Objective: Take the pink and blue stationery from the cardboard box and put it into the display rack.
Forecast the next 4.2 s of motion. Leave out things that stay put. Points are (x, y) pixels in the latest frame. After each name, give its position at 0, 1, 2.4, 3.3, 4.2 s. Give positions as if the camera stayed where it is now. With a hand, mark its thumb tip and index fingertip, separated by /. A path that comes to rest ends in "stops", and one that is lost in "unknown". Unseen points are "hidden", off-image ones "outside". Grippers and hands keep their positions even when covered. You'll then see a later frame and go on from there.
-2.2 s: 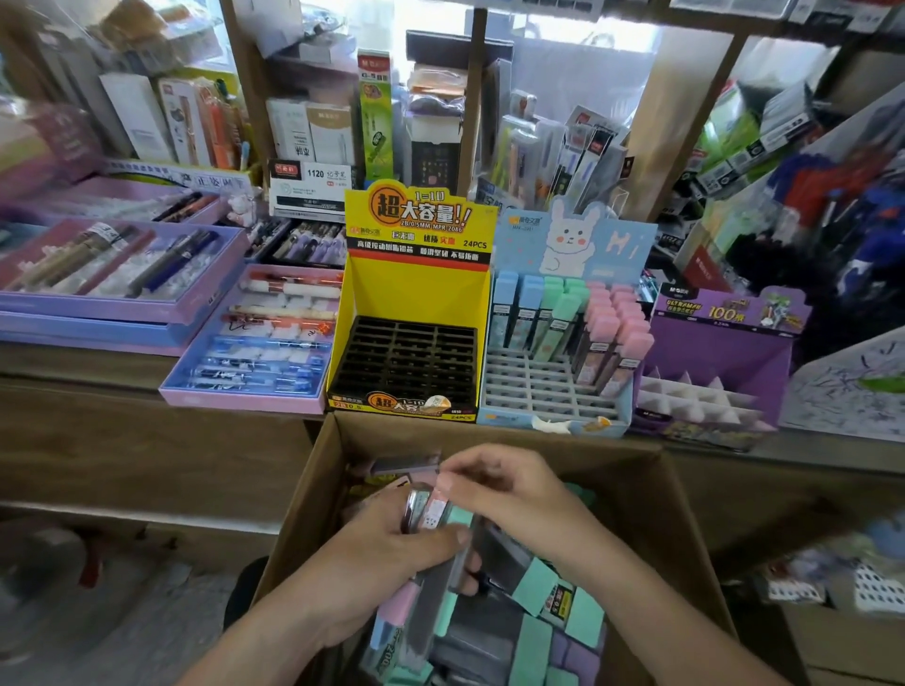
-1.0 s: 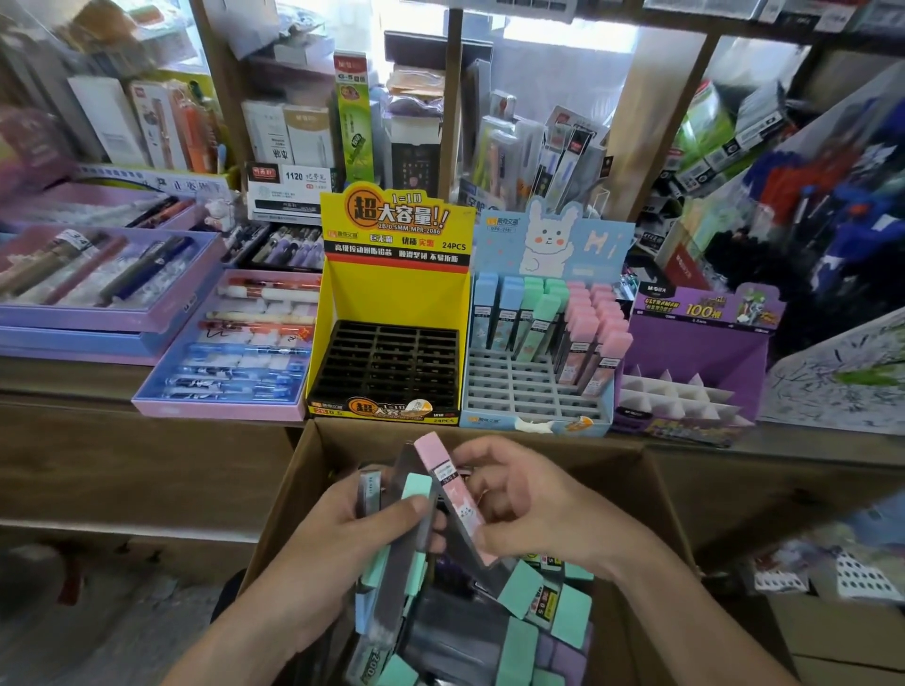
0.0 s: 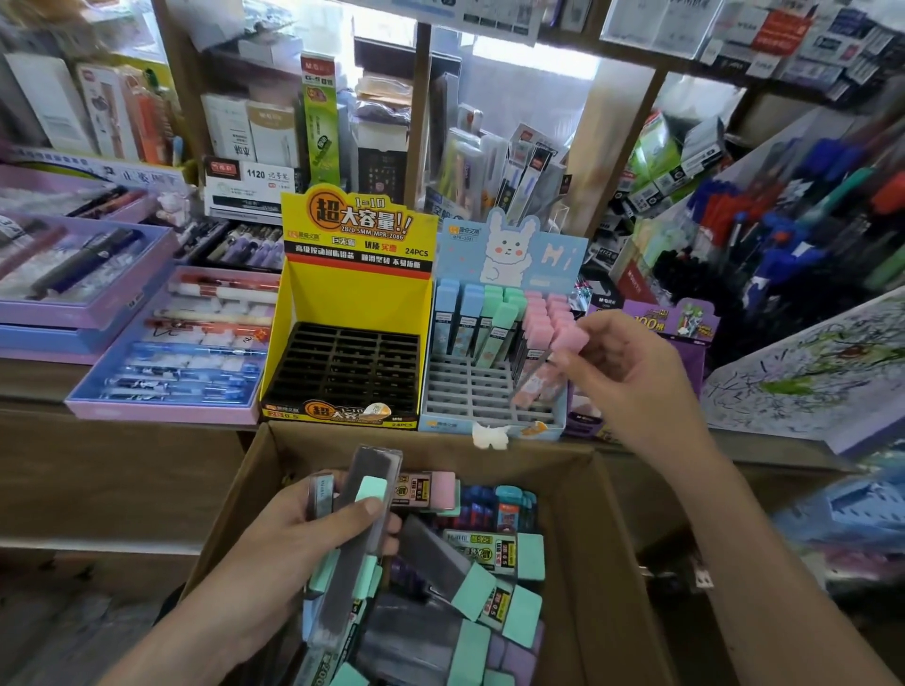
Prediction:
slim pink lead refill case: (549, 368) (542, 360) (528, 366) stops
slim green lead refill case: (355, 542) (353, 542) (358, 561) (414, 500) (517, 351)
wide green-capped lead refill case: (361, 512) (359, 513) (356, 521) (359, 531) (349, 518)
slim blue lead refill case: (317, 552) (316, 550) (319, 555) (321, 570) (319, 555)
left hand: (374, 503)/(383, 492) (377, 504)/(385, 493) (398, 512)/(404, 503) (393, 521)/(402, 507) (374, 503)/(385, 497)
right hand: (558, 358)/(561, 344) (558, 340)/(558, 323) (387, 493)/(390, 513) (455, 453)/(435, 444) (551, 337)/(552, 324)

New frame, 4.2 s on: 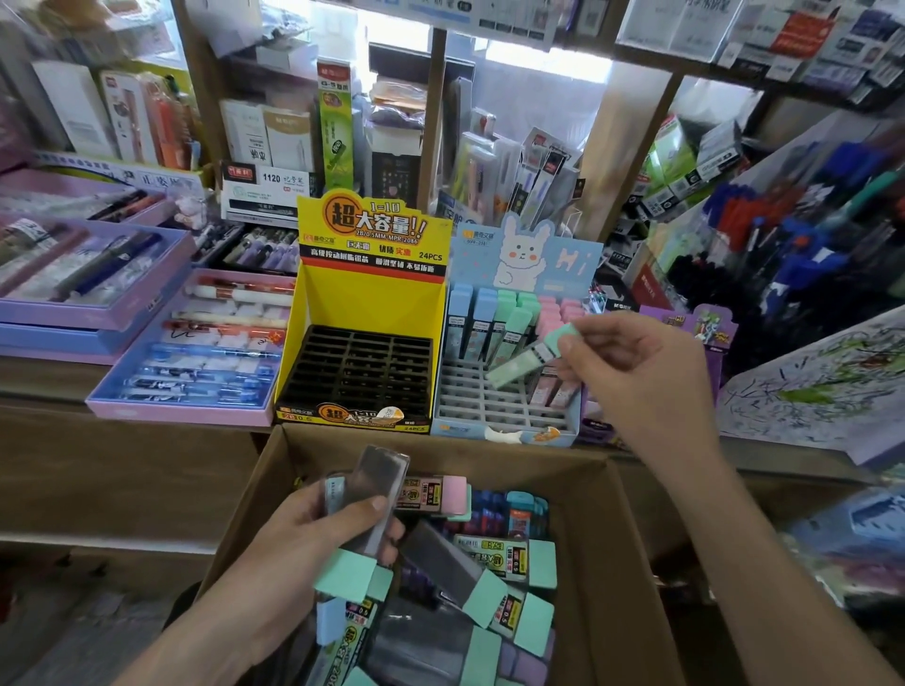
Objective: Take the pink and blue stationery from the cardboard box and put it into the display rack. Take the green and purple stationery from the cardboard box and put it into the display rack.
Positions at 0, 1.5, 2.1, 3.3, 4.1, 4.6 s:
slim green lead refill case: (532, 356) (500, 336) stops
wide green-capped lead refill case: (362, 522) (355, 522) (365, 517) (416, 541) (423, 417) (344, 295)
slim blue lead refill case: (332, 559) (323, 561) (329, 562) (321, 555) (326, 541) (307, 538)
left hand: (388, 507)/(397, 501) (380, 510)/(389, 494) (374, 502)/(395, 486) (389, 514)/(386, 501) (335, 473)/(358, 477) (331, 472)/(342, 473)
right hand: (566, 343)/(567, 330) (537, 315)/(532, 320) (471, 425)/(459, 418) (407, 542)/(402, 489) (430, 410)/(423, 388) (355, 289)/(353, 291)

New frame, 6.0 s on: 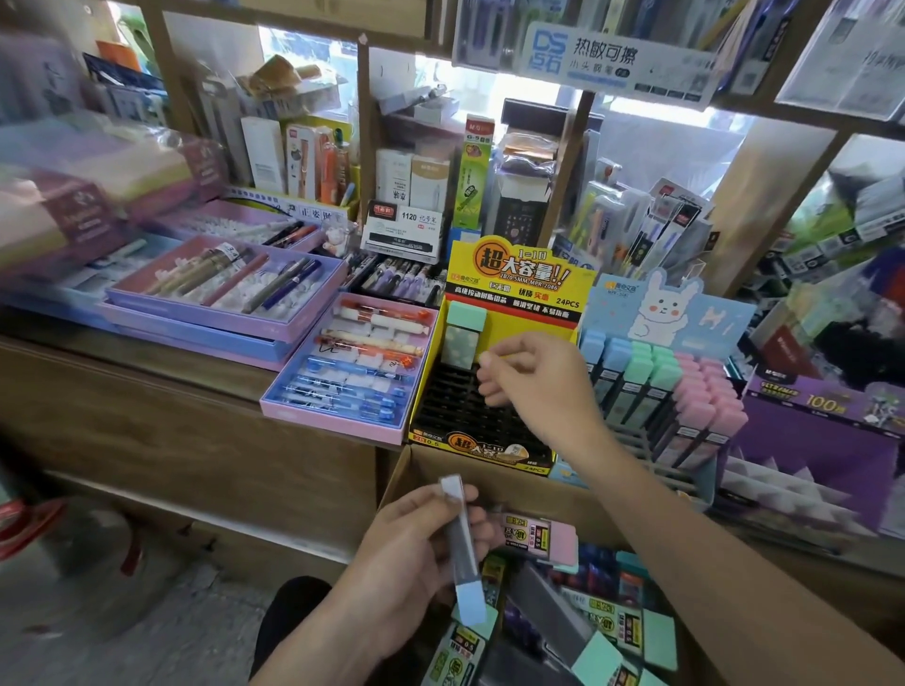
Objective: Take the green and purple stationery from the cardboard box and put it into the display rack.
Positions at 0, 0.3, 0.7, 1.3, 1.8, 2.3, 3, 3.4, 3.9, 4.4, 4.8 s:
slim blue lead refill case: (462, 550) (471, 532) (497, 526) (548, 533) (629, 448) (617, 380) (591, 376) (583, 379) stops
left hand: (460, 501)/(481, 500) (460, 497)/(472, 481) (475, 501)/(488, 490) (512, 570)/(499, 552) (473, 534)/(486, 530) (477, 539)/(491, 533) (478, 539)/(491, 535) (478, 544)/(486, 545) (484, 565)/(492, 556) (492, 658)/(496, 624) outside
right hand: (487, 358)/(491, 360) (539, 521)/(534, 535) (547, 539)/(528, 551) (593, 522)/(586, 503) (672, 433)/(674, 415) (645, 353)/(650, 342) (605, 347)/(602, 337) (603, 356)/(596, 350) (611, 403)/(596, 395) (614, 605)/(603, 585) (577, 670)/(569, 643)

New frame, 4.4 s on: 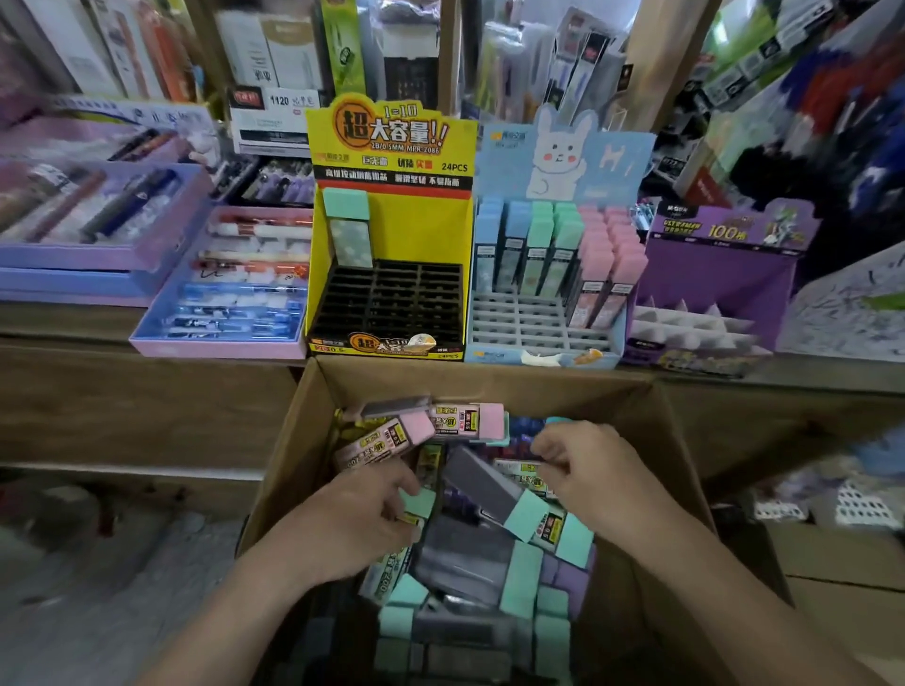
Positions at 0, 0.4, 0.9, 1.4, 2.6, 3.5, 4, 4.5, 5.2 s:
bunch of slim green lead refill cases: hidden (457, 601) (441, 623) (455, 595) (437, 653) (429, 659) (431, 654) (443, 622) (438, 465)
left hand: (423, 532)/(424, 503) (416, 603)/(428, 560) (402, 647)/(415, 584) (431, 598)/(433, 581) (390, 680)/(401, 631) outside/(410, 633) outside/(423, 637) (439, 665)/(423, 610) (450, 415)/(451, 420)
right hand: (538, 464)/(528, 449) (503, 524)/(495, 504) (465, 647)/(450, 605) (494, 595)/(498, 575) (486, 662)/(478, 641) (473, 677)/(493, 679) (443, 648)/(480, 674) (466, 649)/(452, 633) (468, 498)/(445, 462)

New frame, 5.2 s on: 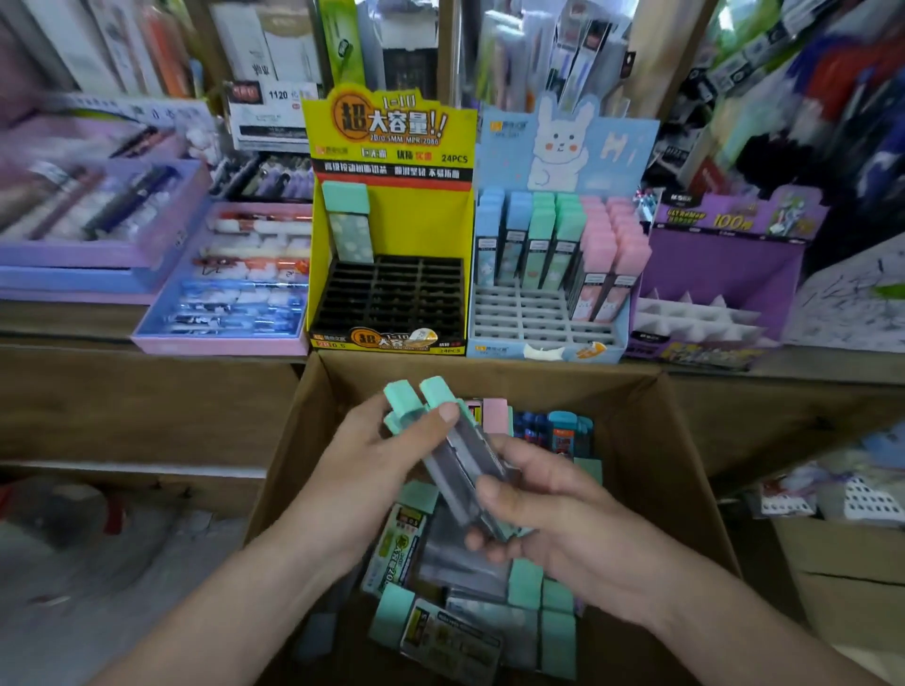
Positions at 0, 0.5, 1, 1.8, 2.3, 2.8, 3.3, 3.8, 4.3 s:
slim green lead refill case: hidden hidden (493, 447) (541, 335) (553, 247) (544, 255) stops
slim green lead refill case: (468, 446) (469, 403) (466, 407) (450, 402) (447, 402) (450, 405) (450, 404) (450, 390) (473, 394)
bunch of slim green lead refill cases: (441, 460) (425, 440) (423, 437) (406, 426) stops
left hand: (453, 409)/(454, 415) (477, 418)/(491, 398) (475, 416)/(487, 402) (449, 410)/(464, 412) (448, 411)/(462, 410) (448, 413)/(464, 414) (453, 418)/(462, 417) (454, 405)/(461, 398) (457, 398)/(472, 412)
right hand: (472, 493)/(449, 458) (444, 460)/(444, 404) (477, 417)/(459, 395) (538, 327)/(525, 328) (563, 253)/(560, 256) (560, 258)/(549, 270) (561, 279)/(553, 302) (517, 329)/(507, 325) (493, 364)/(490, 344)

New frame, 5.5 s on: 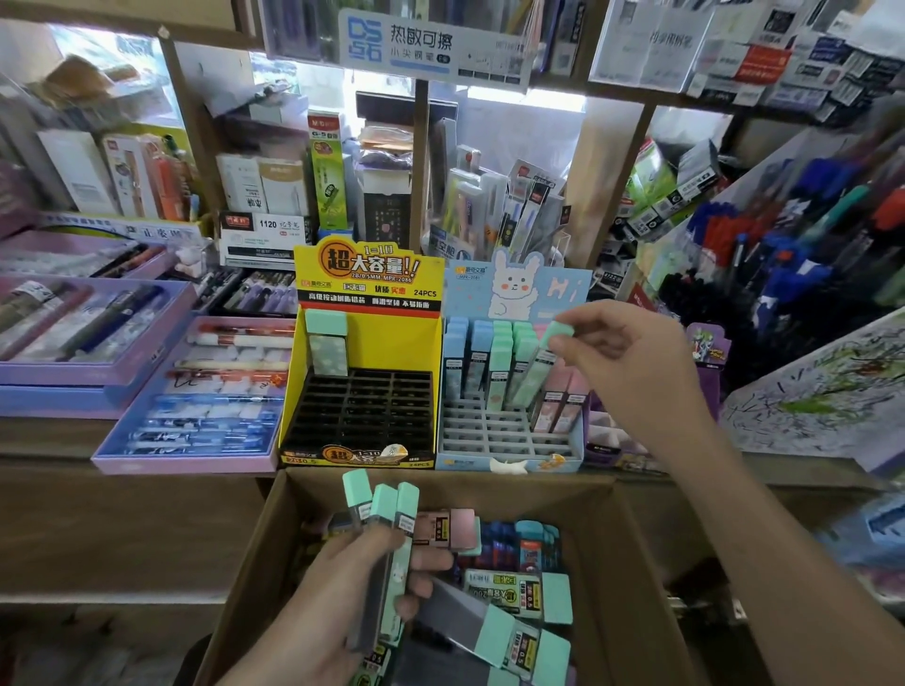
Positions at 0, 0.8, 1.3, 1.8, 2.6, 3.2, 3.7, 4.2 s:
slim green lead refill case: (539, 366) (524, 376) (517, 378) (520, 366) stops
slim green lead refill case: (399, 560) (400, 560) (407, 552) (424, 566) (512, 401) (520, 389) stops
bunch of slim green lead refill cases: (369, 552) (371, 552) (372, 547) (386, 557) (375, 548) (375, 551) (378, 548) (380, 540)
left hand: (405, 533)/(426, 525) (405, 526)/(422, 520) (418, 529)/(434, 523) (439, 544)/(448, 547) (412, 521)/(431, 532) (413, 529)/(431, 536) (390, 525)/(412, 518) (411, 526)/(425, 522)
right hand: (555, 341)/(556, 321) (527, 358)/(532, 349) (533, 358)/(532, 348) (460, 507)/(449, 496) (538, 389)/(537, 371) (544, 372)/(537, 356) (541, 364)/(532, 360) (500, 435)/(485, 421)

